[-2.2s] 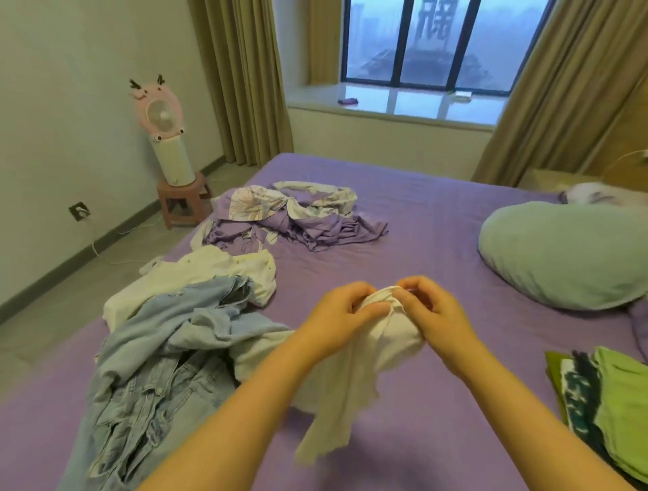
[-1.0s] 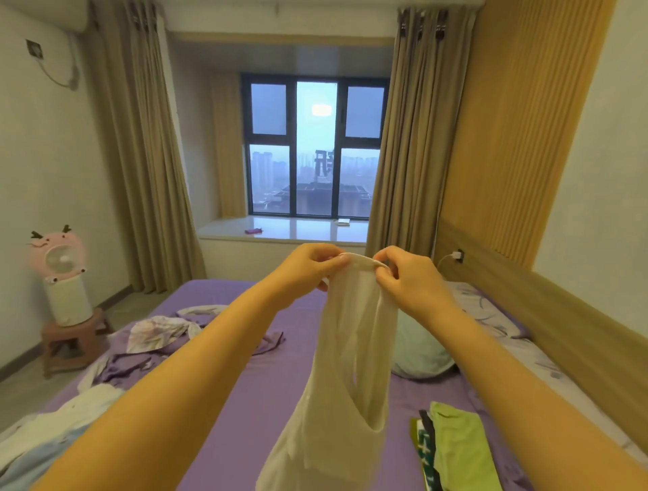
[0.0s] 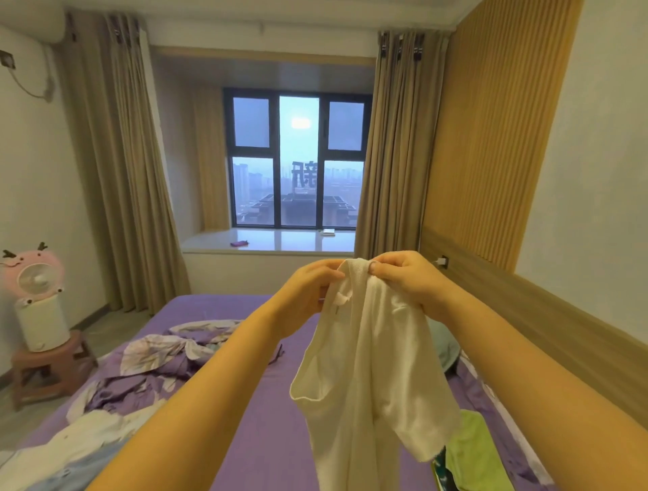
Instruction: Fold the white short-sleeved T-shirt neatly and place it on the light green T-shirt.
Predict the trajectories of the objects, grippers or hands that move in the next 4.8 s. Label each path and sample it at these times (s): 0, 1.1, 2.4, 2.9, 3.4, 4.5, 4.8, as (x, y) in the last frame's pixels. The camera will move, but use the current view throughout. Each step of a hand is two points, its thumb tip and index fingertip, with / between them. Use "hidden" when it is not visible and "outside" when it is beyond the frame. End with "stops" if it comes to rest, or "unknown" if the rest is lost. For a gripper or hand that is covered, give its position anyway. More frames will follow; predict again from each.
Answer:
white short-sleeved T-shirt: (364, 380) (332, 379) (350, 416) (346, 411) (355, 406) (358, 455) outside
left hand: (348, 274)/(360, 265) (349, 270)/(347, 279) (309, 324)/(316, 324) (295, 298)/(274, 307) (282, 294)/(261, 310) (271, 327)/(274, 334) (267, 442)/(266, 450)
right hand: (365, 265)/(359, 275) (367, 271)/(369, 275) (406, 305)/(404, 317) (421, 289)/(416, 293) (416, 273)/(422, 293) (405, 334)/(396, 344) (380, 438)/(382, 450)

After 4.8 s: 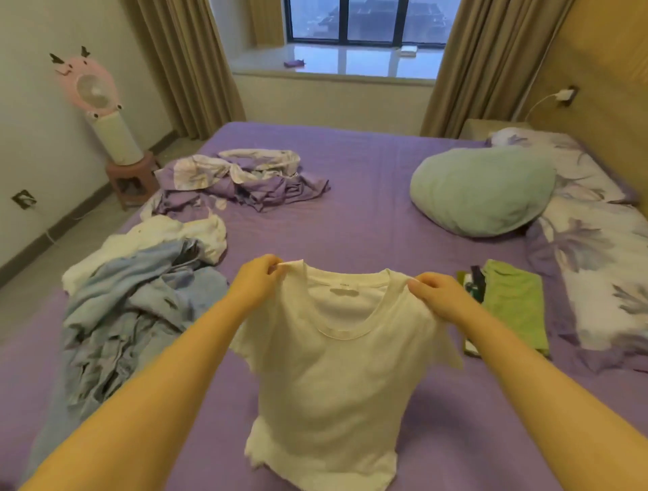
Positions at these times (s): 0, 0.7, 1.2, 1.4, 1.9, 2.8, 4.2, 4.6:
white short-sleeved T-shirt: (334, 380) (329, 370) (337, 344) (344, 350) (358, 346) (346, 343) (319, 338) (328, 354)
left hand: (281, 264)/(281, 270) (307, 293)/(306, 302) (308, 265)/(307, 262) (347, 292)/(353, 285) (385, 288)/(389, 288) (343, 311)/(340, 300) (280, 299)/(288, 288) (290, 333)/(284, 312)
right hand: (407, 282)/(407, 293) (377, 307)/(375, 315) (383, 280)/(386, 274) (385, 301)/(390, 296) (422, 312)/(421, 312) (376, 312)/(372, 301) (316, 298)/(315, 287) (339, 348)/(349, 348)

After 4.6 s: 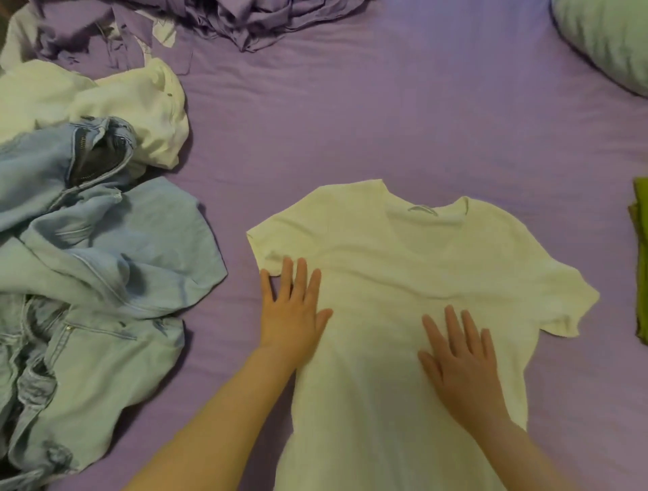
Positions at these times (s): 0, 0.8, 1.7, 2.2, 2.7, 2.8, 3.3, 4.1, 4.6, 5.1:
white short-sleeved T-shirt: (400, 349) (417, 380) (407, 406) (405, 395) (416, 406) (411, 400) (421, 409) (410, 382) (413, 392) (399, 388)
left hand: (327, 307)/(313, 266) (316, 484)/(286, 439) outside/(248, 470) outside outside outside outside outside outside (473, 420)/(491, 387)
right hand: (424, 344)/(431, 327) outside outside outside/(509, 488) outside outside outside outside outside (508, 418)/(514, 379)

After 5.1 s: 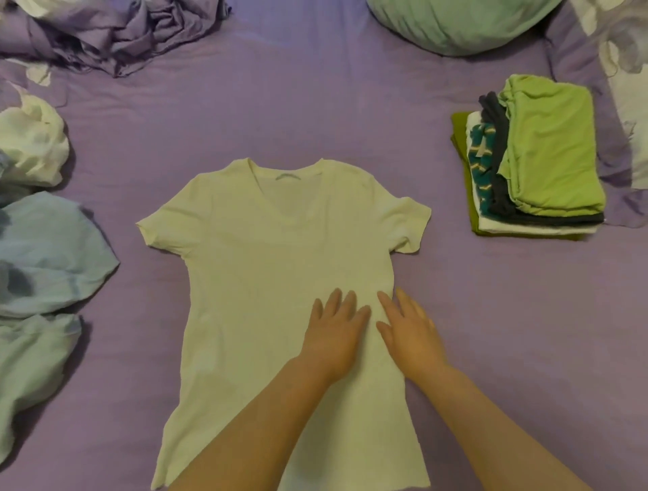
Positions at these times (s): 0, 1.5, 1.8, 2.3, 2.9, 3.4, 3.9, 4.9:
white short-sleeved T-shirt: (287, 319) (302, 255) (299, 264) (295, 265) (294, 276) (293, 271) (287, 274) (285, 272)
left hand: (351, 327)/(363, 297) (407, 219)/(403, 213) (423, 226)/(400, 210) (372, 204)/(381, 204) (401, 256)/(405, 237) (380, 239)/(367, 213) (374, 238)/(371, 240) (368, 235)/(362, 206)
right hand: (379, 318)/(381, 287) (408, 207)/(419, 193) (422, 195)/(413, 186) (387, 216)/(387, 213) (419, 219)/(433, 212) (385, 198)/(385, 183) (374, 226)/(366, 212) (366, 187)/(356, 177)

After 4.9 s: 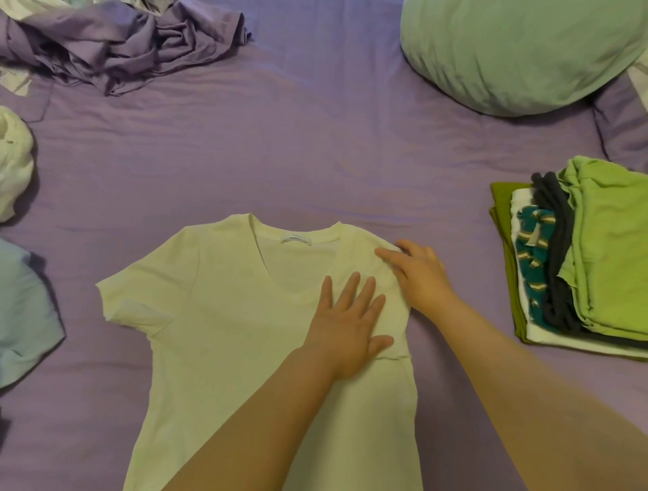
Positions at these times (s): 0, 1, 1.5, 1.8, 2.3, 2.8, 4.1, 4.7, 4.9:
white short-sleeved T-shirt: (278, 364) (293, 385) (272, 381) (271, 382) (278, 384) (275, 420) (279, 438) (277, 366) (282, 348)
left hand: (390, 333)/(383, 289) (281, 339)/(282, 296) (149, 272)/(135, 245) (136, 271)/(123, 283) (233, 302)/(226, 266) (249, 383)/(244, 328) outside (208, 319)/(190, 337) (220, 281)/(215, 291)
right hand: (389, 263)/(377, 247) (323, 335)/(333, 303) (173, 308)/(193, 265) (163, 317)/(191, 262) (241, 324)/(251, 282) (247, 419)/(262, 364) outside (329, 329)/(356, 342) (341, 286)/(368, 305)

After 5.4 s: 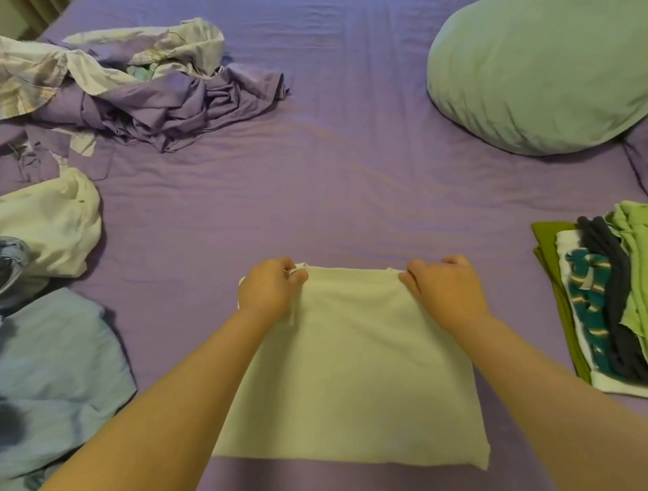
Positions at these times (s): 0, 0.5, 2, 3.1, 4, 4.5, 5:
white short-sleeved T-shirt: (356, 366) (358, 367) (360, 363) (399, 360) (427, 377) (419, 373) (452, 382)
left hand: (300, 268)/(296, 277) (313, 318)/(304, 282) (262, 372)/(243, 353) (300, 303)/(301, 296) (472, 289)/(465, 276) (392, 358)/(362, 313) (412, 341)/(417, 332)
right hand: (407, 272)/(419, 276) (425, 282)/(418, 259) (313, 409)/(331, 394) (443, 370)/(435, 361) (470, 464)/(485, 439) (454, 363)/(488, 349) (483, 348)/(482, 332)

